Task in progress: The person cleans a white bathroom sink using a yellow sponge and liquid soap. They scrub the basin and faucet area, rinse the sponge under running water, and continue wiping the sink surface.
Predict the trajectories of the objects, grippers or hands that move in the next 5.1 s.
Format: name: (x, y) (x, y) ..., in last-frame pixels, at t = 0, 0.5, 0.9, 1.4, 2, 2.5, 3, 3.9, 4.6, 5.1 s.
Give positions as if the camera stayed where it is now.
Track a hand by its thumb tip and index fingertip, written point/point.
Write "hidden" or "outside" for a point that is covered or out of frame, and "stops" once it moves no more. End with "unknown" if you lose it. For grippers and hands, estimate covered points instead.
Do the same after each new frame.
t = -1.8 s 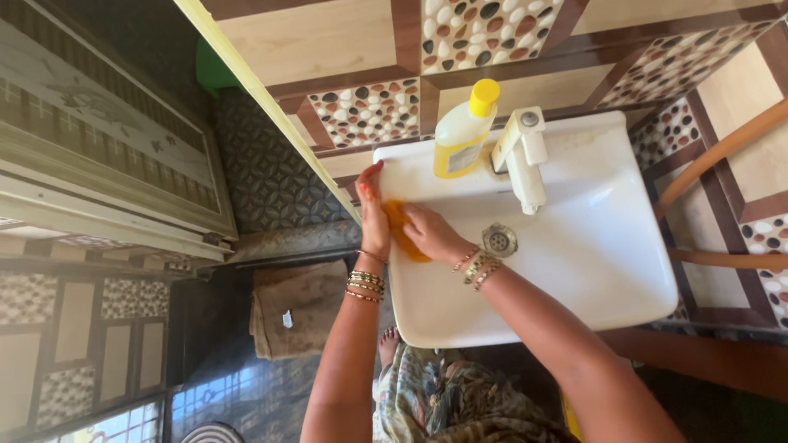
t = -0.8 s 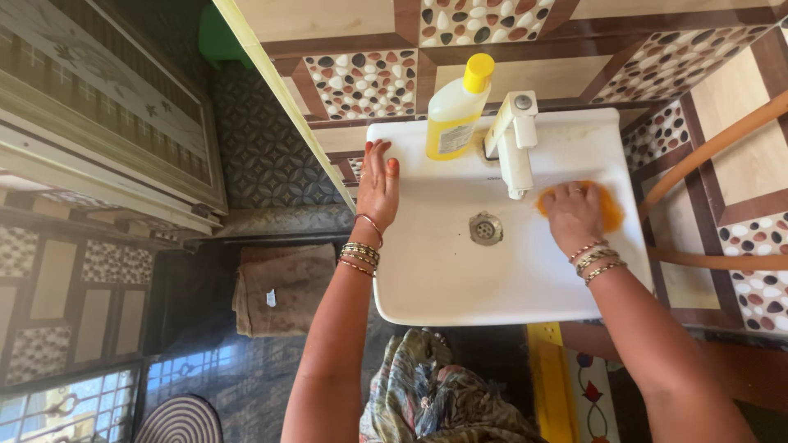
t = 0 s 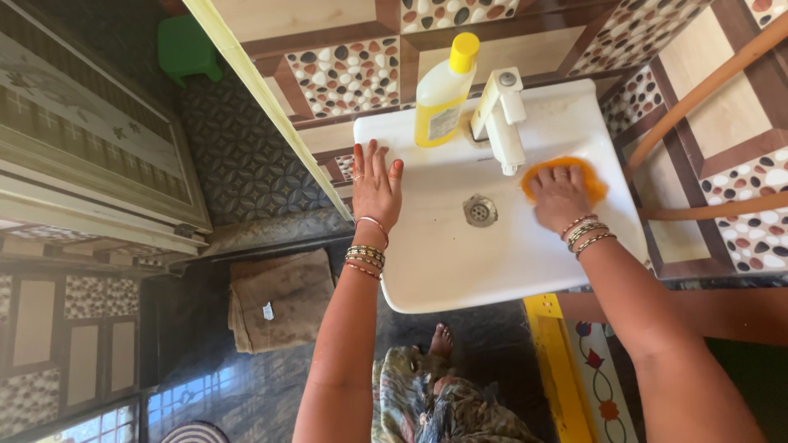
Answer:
orange-yellow scrub sponge: (563, 182) (548, 217) (431, 249) (413, 243) (409, 242) (409, 286) (392, 202) (587, 245) (553, 228) (564, 217)
left hand: (399, 163)/(385, 148) (393, 161)/(381, 150) (387, 155)/(379, 146) (385, 161)/(376, 150) (365, 163)/(357, 143) (339, 190)/(355, 169) (346, 210)/(369, 188) (390, 212)/(368, 178) (387, 212)/(364, 180) (384, 216)/(370, 180)
right hand: (539, 201)/(534, 185) (532, 243)/(520, 220) (426, 261)/(425, 252) (405, 250)/(407, 240) (399, 239)/(402, 235) (405, 292)/(407, 283) (382, 191)/(386, 184) (533, 250)/(539, 237) (528, 244)/(524, 237) (560, 234)/(535, 210)

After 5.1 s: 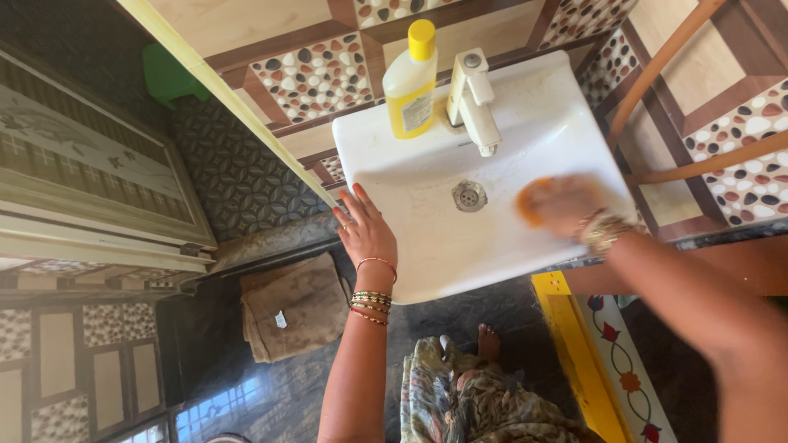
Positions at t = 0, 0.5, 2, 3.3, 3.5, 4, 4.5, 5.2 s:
orange-yellow scrub sponge: (553, 201) (543, 225) (584, 140) (562, 157) (556, 213) (526, 179) (585, 207) (535, 230)
left hand: (370, 219)/(352, 185) (370, 222)/(358, 185) (374, 221)/(359, 183) (372, 224)/(361, 184) (373, 222)/(363, 184) (378, 229)/(367, 193) stops
right hand: (551, 218)/(524, 196) (535, 238)/(527, 226) (576, 162)/(566, 156) (556, 173)/(537, 165) (554, 234)/(537, 216) (518, 202)/(513, 187) (588, 216)/(587, 212) (528, 245)/(530, 239)

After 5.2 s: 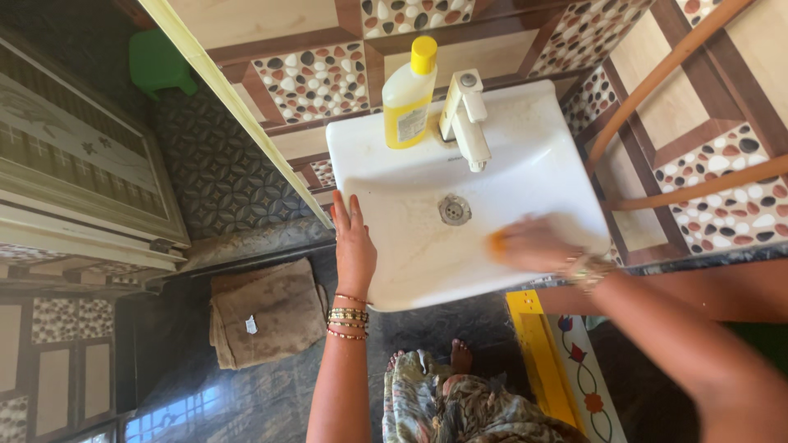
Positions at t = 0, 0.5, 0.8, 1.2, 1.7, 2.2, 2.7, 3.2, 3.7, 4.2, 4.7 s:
orange-yellow scrub sponge: (512, 244) (493, 223) (528, 184) (541, 183) (549, 217) (545, 190) (527, 179) (538, 226) (440, 180) (470, 186) (409, 246)
left hand: (363, 229)/(353, 195) (360, 229)/(350, 197) (358, 232)/(348, 197) (356, 233)/(348, 197) (355, 235)/(348, 195) (356, 235)/(347, 198) (357, 233)/(348, 199) (357, 230)/(349, 196) (357, 229)/(338, 191) stops
right hand: (505, 257)/(507, 252) (492, 238)/(483, 215) (521, 210)/(510, 189) (545, 201)/(533, 186) (553, 229)/(542, 218) (548, 202)/(537, 198) (538, 201)/(517, 184) (546, 235)/(532, 225) (454, 179)/(425, 191) (469, 206)/(454, 201) (424, 266)/(409, 246)

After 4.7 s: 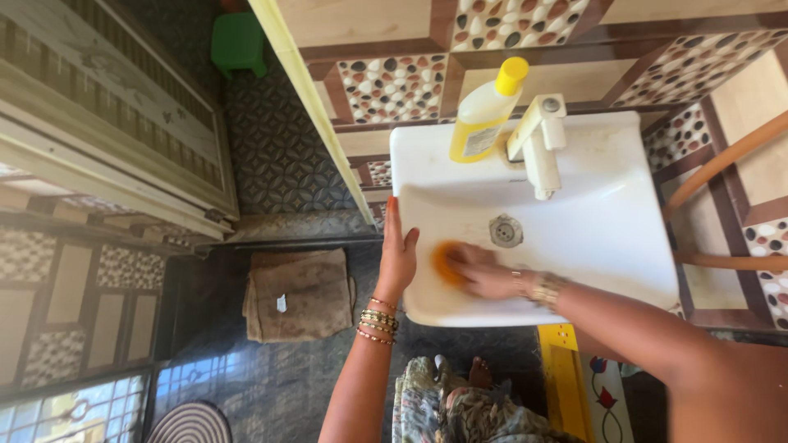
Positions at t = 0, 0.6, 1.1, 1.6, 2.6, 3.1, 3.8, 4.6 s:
orange-yellow scrub sponge: (454, 263) (455, 233) (468, 256) (448, 234) (507, 269) (435, 277) (447, 291) (469, 255)
left hand: (413, 232)/(393, 199) (404, 226)/(389, 204) (398, 225)/(388, 205) (399, 226)/(387, 206) (404, 227)/(386, 206) (406, 225)/(386, 204) stops
right hand: (466, 286)/(454, 263) (451, 258)/(453, 226) (461, 294)/(453, 263) (440, 267)/(443, 231) (507, 287)/(505, 263) (439, 294)/(432, 273) (466, 309)/(470, 308) (474, 284)/(473, 253)

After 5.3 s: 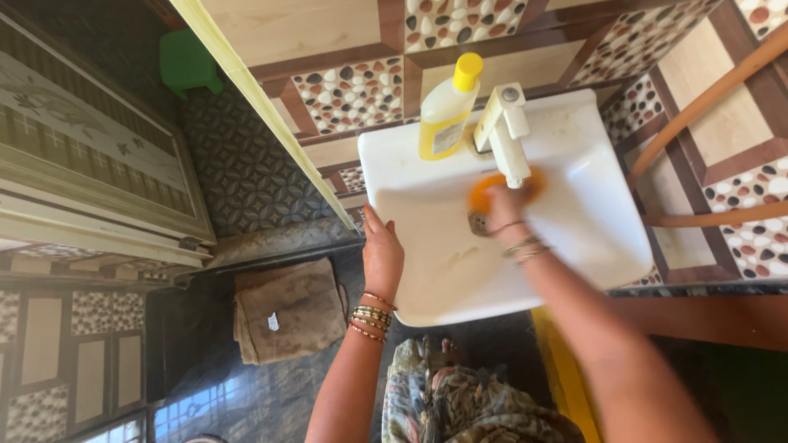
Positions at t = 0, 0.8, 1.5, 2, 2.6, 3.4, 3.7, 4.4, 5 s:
orange-yellow scrub sponge: (502, 192) (542, 183) (476, 215) (492, 217) (497, 235) (495, 225) (492, 225) (476, 256) (465, 275)
left hand: (392, 225)/(366, 209) (392, 225)/(368, 208) (382, 223)/(371, 210) (388, 226)/(370, 208) (390, 225)/(369, 208) (391, 225)/(370, 207) (391, 225)/(369, 208) (392, 227)/(370, 209) (513, 172)/(519, 143)
right hand: (487, 191)/(499, 180) (525, 173)/(541, 167) (465, 225)/(460, 218) (484, 216)/(482, 212) (492, 253)/(482, 238) (503, 237)/(490, 233) (497, 236)/(485, 233) (486, 262)/(479, 253) (469, 270)/(445, 256)

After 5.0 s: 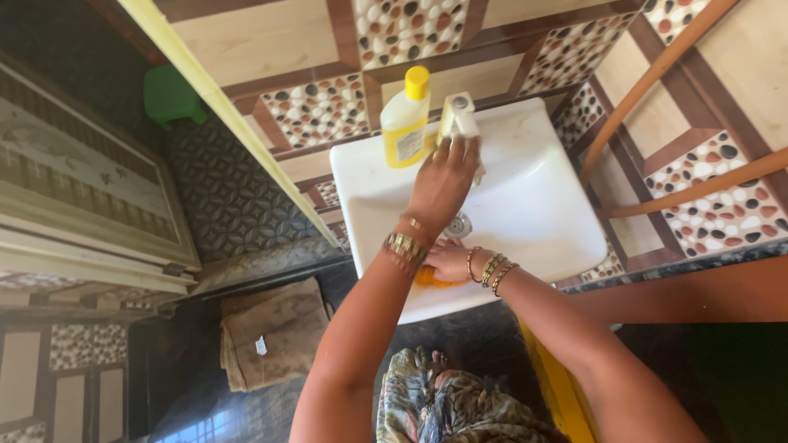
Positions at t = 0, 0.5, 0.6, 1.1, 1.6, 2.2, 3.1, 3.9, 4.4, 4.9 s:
orange-yellow scrub sponge: (436, 272) (468, 244) (468, 243) (471, 234) (453, 230) stops
white faucet handle: (464, 117) (464, 112) (472, 109) (480, 93) stops
left hand: (465, 167)/(467, 140) (475, 142)/(474, 127) (484, 131)/(481, 122) (489, 98)/(490, 98) (462, 172)/(461, 171) (443, 226)/(450, 218) (437, 214)/(439, 211) (464, 218)/(467, 221) (397, 227)/(397, 223) (362, 220)/(364, 211)
right hand: (442, 268)/(420, 257) (466, 250)/(460, 232) (466, 246)/(462, 230) (468, 257)/(471, 228) (468, 208)/(473, 211) (477, 183)/(467, 180) (457, 195)/(453, 199) (503, 206)/(494, 215) (482, 184)/(469, 184) (467, 180)/(445, 186)

